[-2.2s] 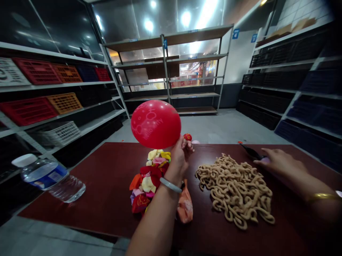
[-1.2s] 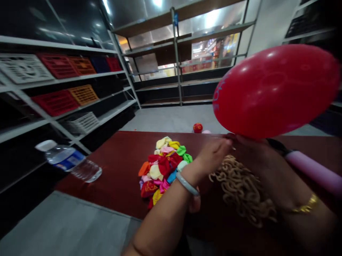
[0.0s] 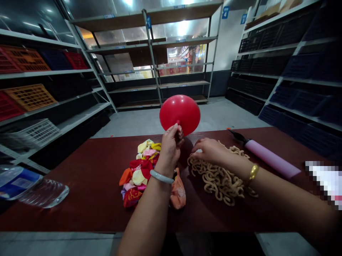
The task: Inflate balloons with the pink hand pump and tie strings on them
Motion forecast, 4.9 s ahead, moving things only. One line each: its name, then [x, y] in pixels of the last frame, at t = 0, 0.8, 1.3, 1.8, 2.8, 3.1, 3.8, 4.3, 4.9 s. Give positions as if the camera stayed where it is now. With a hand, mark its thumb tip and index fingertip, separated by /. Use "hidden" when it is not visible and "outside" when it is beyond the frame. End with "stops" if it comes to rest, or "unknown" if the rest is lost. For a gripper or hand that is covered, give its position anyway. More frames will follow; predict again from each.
red Hello Kitty balloon: [180, 114] [191, 120] [190, 118] [182, 111] [164, 96] [167, 94] [191, 95] [199, 112] [190, 109]
short tan string: hidden [214, 128] [189, 134] [183, 131] [184, 131] [189, 136] [184, 133] [189, 139] [194, 137]
left hand: [179, 125]/[179, 130] [178, 124]/[179, 130] [186, 127]/[187, 130] unknown
right hand: [192, 156]/[194, 154] [211, 114]/[206, 115] [192, 132]/[191, 134] [183, 126]/[183, 129] [177, 136]/[172, 136] [182, 128]/[183, 133] [187, 140]/[188, 142] [190, 136]/[192, 135] [195, 133]/[197, 135]

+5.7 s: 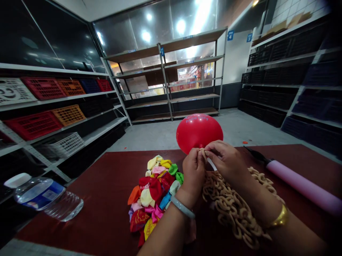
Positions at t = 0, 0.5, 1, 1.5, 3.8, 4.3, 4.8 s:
red Hello Kitty balloon: [156, 189] [156, 189] [156, 189] [156, 189] [156, 189] [168, 172] [180, 150]
short tan string: [203, 154] [205, 157] [204, 157] [215, 154] hidden hidden hidden
left hand: [202, 151]/[206, 156] [205, 152]/[207, 159] [204, 152]/[207, 159] [212, 157]/[212, 165] [218, 167]/[227, 162] [206, 162]/[217, 159] [193, 159]/[201, 164]
right hand: [206, 151]/[206, 154] [206, 153]/[207, 151] [206, 154]/[208, 155] [214, 143]/[215, 146] [171, 181]/[169, 171] [168, 166]/[168, 162] [184, 144]/[185, 144]

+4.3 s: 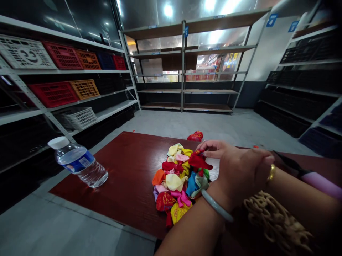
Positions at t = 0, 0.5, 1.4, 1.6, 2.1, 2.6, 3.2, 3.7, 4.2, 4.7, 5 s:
red Hello Kitty balloon: [199, 161] [217, 140] [263, 147] [262, 147] [244, 150] [206, 135] [199, 135] [205, 136] [207, 136] [210, 137] [206, 137]
pink hand pump: [322, 184] [322, 184] [322, 184] [322, 184] hidden hidden [256, 162] stops
left hand: [271, 159]/[277, 158] [252, 153]/[253, 160] [275, 163]/[272, 168] [270, 159]/[268, 166] [244, 143]/[249, 146] [205, 133]/[208, 131] [203, 133]/[204, 131] [211, 133]/[210, 132] [219, 135]/[213, 132] [220, 135]/[220, 136] [221, 134]/[217, 132]
right hand: [202, 155]/[200, 151] [225, 135]/[222, 135] [270, 145]/[260, 139] [271, 143]/[260, 139] [281, 157]/[278, 153] unknown

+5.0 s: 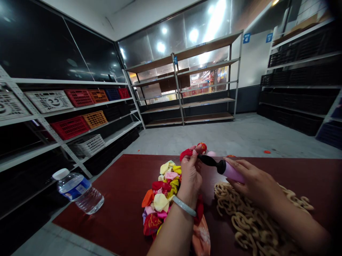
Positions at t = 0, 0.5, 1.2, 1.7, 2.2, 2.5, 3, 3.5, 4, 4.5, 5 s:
red Hello Kitty balloon: [186, 154] [191, 157] [183, 164] [178, 166] [152, 158] [166, 159] [160, 157] [155, 160] [169, 159] [149, 160] [169, 159]
pink hand pump: [241, 174] [242, 175] [237, 180] [235, 185] [249, 178] [249, 184] [244, 181] [255, 182] [242, 184] [257, 179] [243, 183]
left hand: [196, 150]/[195, 148] [203, 152]/[200, 149] [190, 152]/[196, 161] [186, 150]/[193, 165] [166, 150]/[175, 161] [182, 152]/[190, 165] [178, 149]/[186, 163] [171, 149]/[181, 162] [189, 151]/[197, 166] [171, 149]/[178, 161] [192, 152]/[201, 166]
right hand: [231, 176]/[224, 159] [232, 177]/[224, 158] [228, 182]/[218, 163] [224, 185]/[218, 167] [241, 180]/[232, 167] [232, 182]/[229, 171] [228, 181]/[226, 168] [236, 181]/[233, 168] [225, 184]/[225, 171] [239, 179]/[234, 165] [226, 184]/[226, 171]

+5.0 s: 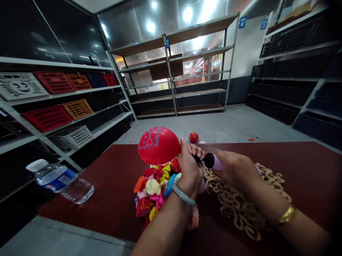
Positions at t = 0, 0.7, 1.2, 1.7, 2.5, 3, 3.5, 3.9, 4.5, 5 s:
red Hello Kitty balloon: [159, 146] [152, 147] [144, 147] [150, 149] [135, 148] [158, 145] [128, 149] [157, 151] [132, 151] [155, 152]
pink hand pump: [229, 165] [237, 165] [234, 162] [238, 163] [248, 156] [234, 163] [247, 157] [237, 165] [248, 159] [233, 167]
left hand: [183, 138]/[190, 151] [176, 139]/[184, 151] [168, 136]/[176, 148] [176, 139]/[184, 151] [163, 136]/[171, 147] [185, 139]/[193, 152] [162, 134]/[168, 146] [188, 140]/[196, 154] [165, 136]/[171, 147] [188, 141]/[195, 154]
right hand: [214, 167]/[214, 155] [220, 166]/[219, 154] [220, 164]/[217, 152] [222, 164]/[220, 152] [230, 158]/[228, 147] [214, 164]/[218, 155] [226, 159]/[227, 147] [216, 165]/[218, 154] [230, 159]/[227, 147] [216, 166]/[216, 157]

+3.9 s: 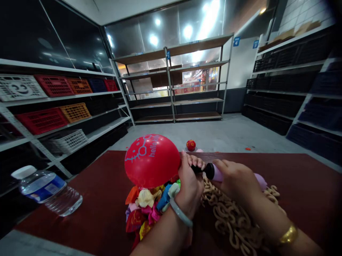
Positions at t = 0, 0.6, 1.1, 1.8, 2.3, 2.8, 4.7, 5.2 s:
red Hello Kitty balloon: [152, 161] [127, 159] [150, 162] [121, 156] [148, 159] [122, 156] [150, 159] [114, 157]
pink hand pump: [232, 176] [243, 171] [229, 178] [238, 170] [230, 176] [239, 171] hidden [227, 175]
left hand: [184, 150]/[191, 164] [161, 145]/[166, 156] [183, 150]/[191, 164] [159, 144]/[164, 157] [185, 149]/[191, 164] [158, 143]/[162, 157] [182, 152]/[191, 166] [156, 143]/[163, 157]
right hand: [212, 177]/[214, 165] [226, 170]/[222, 157] [211, 178]/[211, 167] [222, 172]/[219, 160] [214, 178]/[213, 168] [224, 171]/[220, 159] unknown

